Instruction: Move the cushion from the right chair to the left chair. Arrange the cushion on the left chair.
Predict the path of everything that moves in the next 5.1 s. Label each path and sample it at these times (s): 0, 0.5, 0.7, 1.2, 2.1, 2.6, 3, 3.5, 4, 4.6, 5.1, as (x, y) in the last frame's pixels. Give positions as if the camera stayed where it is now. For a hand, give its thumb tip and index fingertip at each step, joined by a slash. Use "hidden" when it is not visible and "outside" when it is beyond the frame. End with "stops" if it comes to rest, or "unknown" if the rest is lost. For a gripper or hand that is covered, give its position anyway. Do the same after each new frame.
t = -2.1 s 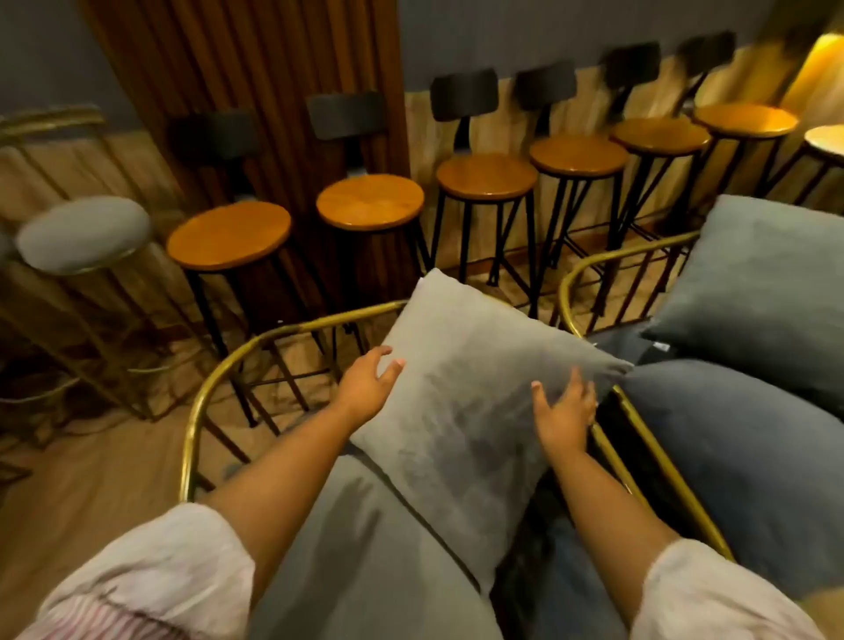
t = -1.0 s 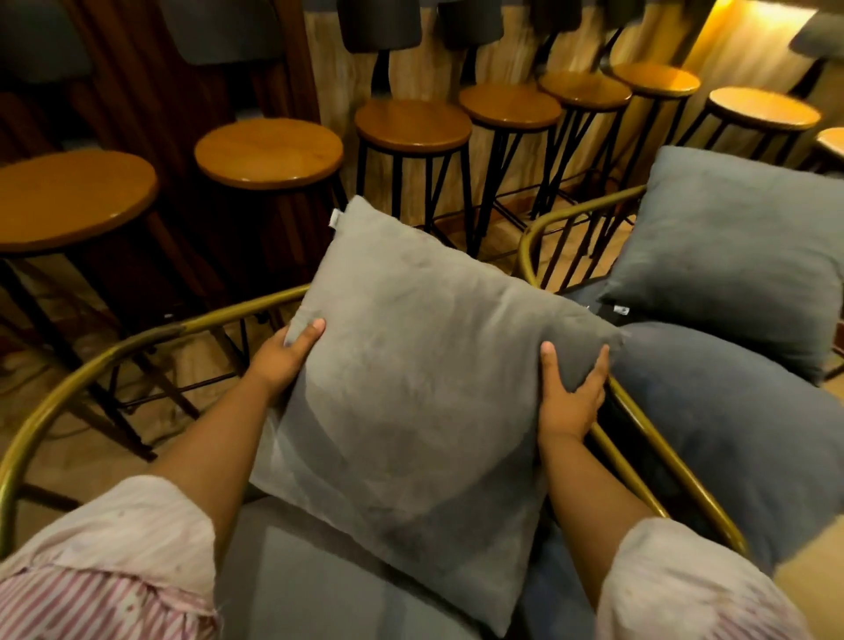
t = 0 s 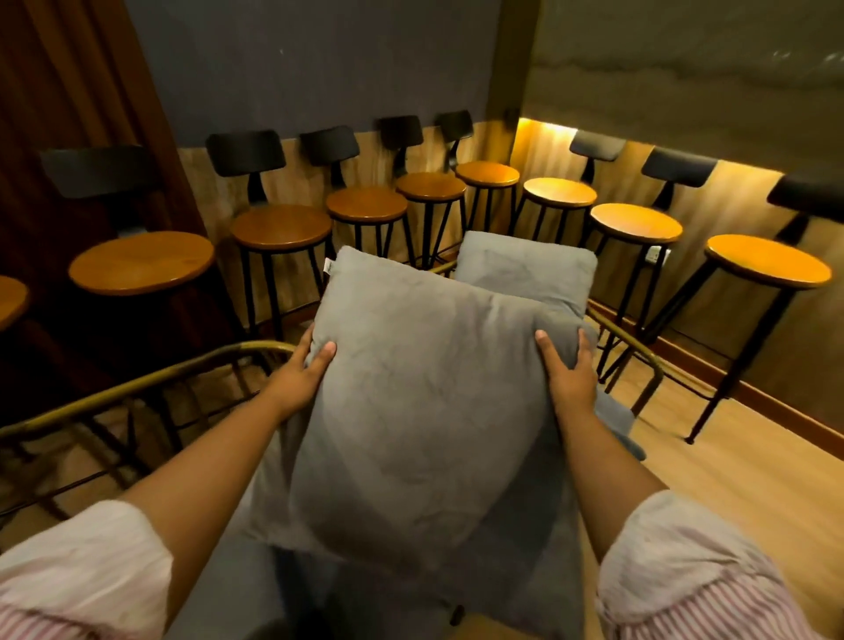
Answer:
grey velvet cushion: (429, 422) (526, 344) (521, 354) (515, 362) (459, 402) stops
flat grey seat cushion: (231, 594) (231, 594) (231, 594) (231, 594) (231, 594) outside outside (270, 632) outside (271, 628) (154, 563)
left hand: (336, 335)/(314, 319) (464, 290)/(438, 285) (486, 314)/(445, 301) (497, 348)/(458, 322) (113, 608)/(74, 592) outside outside outside outside outside (311, 518)/(296, 504)
right hand: (541, 330)/(584, 326) (601, 260)/(622, 254) (577, 277)/(593, 273) (538, 315)/(561, 296) (249, 509)/(266, 476) (204, 590)/(243, 556) (213, 591)/(253, 562) (270, 520)/(305, 492) (280, 532)/(314, 499) (285, 542)/(307, 518) (371, 475)/(372, 433)

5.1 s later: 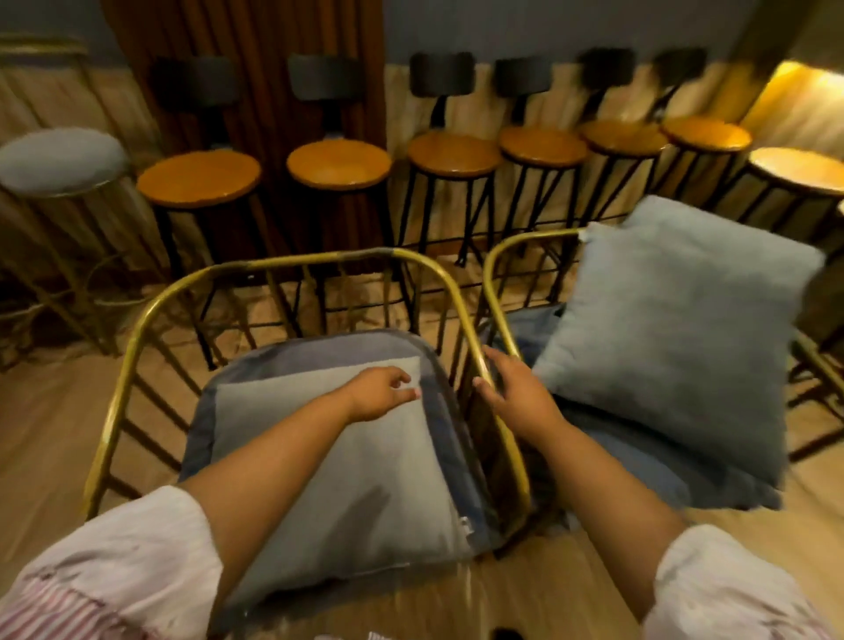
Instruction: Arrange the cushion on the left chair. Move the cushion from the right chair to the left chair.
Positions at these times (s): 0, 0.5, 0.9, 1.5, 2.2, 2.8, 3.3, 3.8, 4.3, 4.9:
grey velvet cushion: (679, 350) (679, 350) (679, 350) (652, 349) (655, 338) (499, 351) (334, 367) (313, 271) (317, 288) (322, 307)
left hand: (418, 389)/(408, 378) (659, 349)/(629, 339) (675, 291)/(631, 281) (628, 274)/(581, 268) (640, 262)/(586, 263) (465, 282)/(400, 298) (221, 312)/(175, 323) (219, 245)/(170, 252) (236, 278)/(194, 280) (250, 302)/(215, 311)
right hand: (475, 378)/(485, 346) (734, 380)/(735, 354) (786, 331)/(804, 333) (746, 310)/(789, 309) (806, 317)/(838, 314) (651, 298)/(665, 280) (404, 288)/(438, 272) (355, 237)/(403, 210) (350, 281)/(393, 242) (354, 310)/(385, 280)

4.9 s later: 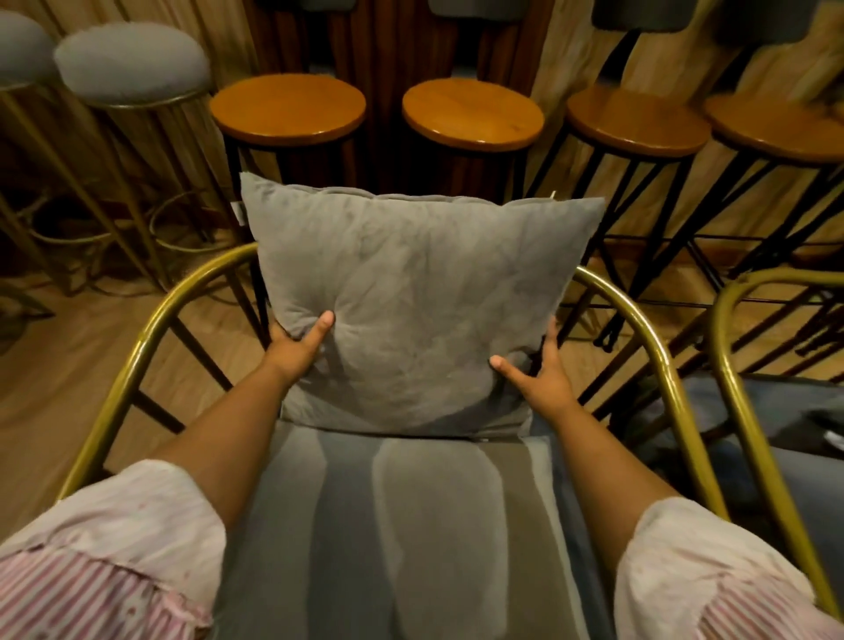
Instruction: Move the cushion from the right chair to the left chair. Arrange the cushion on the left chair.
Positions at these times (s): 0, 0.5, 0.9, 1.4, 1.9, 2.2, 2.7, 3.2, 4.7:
grey velvet cushion: (415, 310) (402, 282) stops
left hand: (329, 312)/(276, 312) (623, 466)/(563, 385) outside outside outside outside outside outside outside/(253, 560)
right hand: (491, 358)/(545, 313) (780, 490)/(768, 446) outside unknown

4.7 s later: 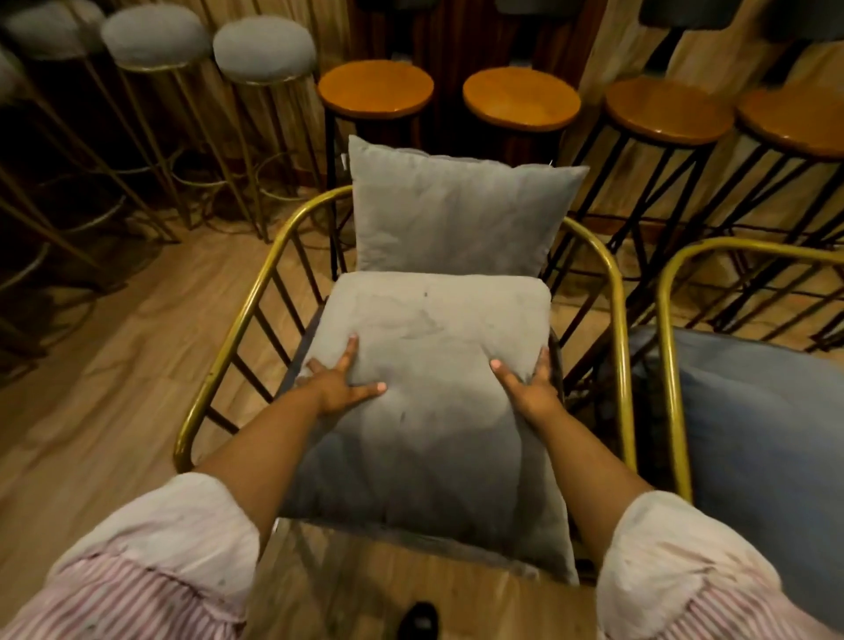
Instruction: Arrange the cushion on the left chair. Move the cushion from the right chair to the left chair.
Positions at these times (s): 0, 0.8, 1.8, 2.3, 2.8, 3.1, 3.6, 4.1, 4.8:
plump grey velvet cushion: (433, 409) (782, 365) stops
blue velvet cushion: (765, 449) (765, 449) (753, 520) (747, 524) (802, 514) (792, 514) (785, 510) (583, 507) (583, 507)
left hand: (385, 386)/(347, 332) (699, 425)/(651, 406) (767, 453)/(709, 429) (746, 456)/(673, 431) (811, 457)/(728, 428) (821, 489)/(726, 442) (816, 495)/(748, 457) outside (442, 391)/(397, 370)
right hand: (492, 363)/(546, 347) (781, 474)/(754, 472) outside outside outside outside outside outside (565, 381)/(575, 354)

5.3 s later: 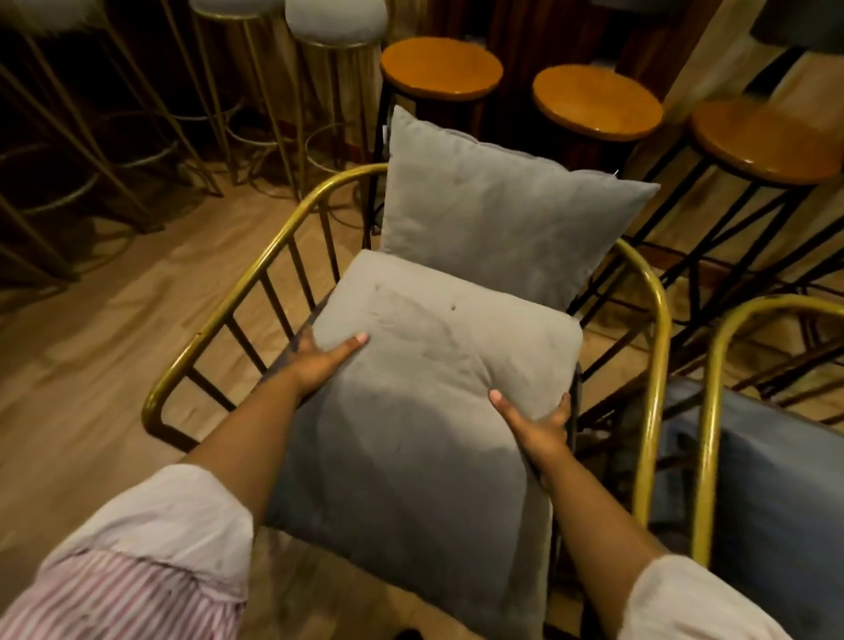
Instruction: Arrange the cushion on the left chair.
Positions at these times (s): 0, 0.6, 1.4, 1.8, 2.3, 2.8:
plump grey velvet cushion: (422, 429) (444, 425) outside outside outside outside
left hand: (366, 330)/(313, 324) (390, 290)/(327, 294) outside outside outside outside/(813, 333)
right hand: (493, 395)/(569, 392) (576, 376)/(580, 375) outside outside outside outside

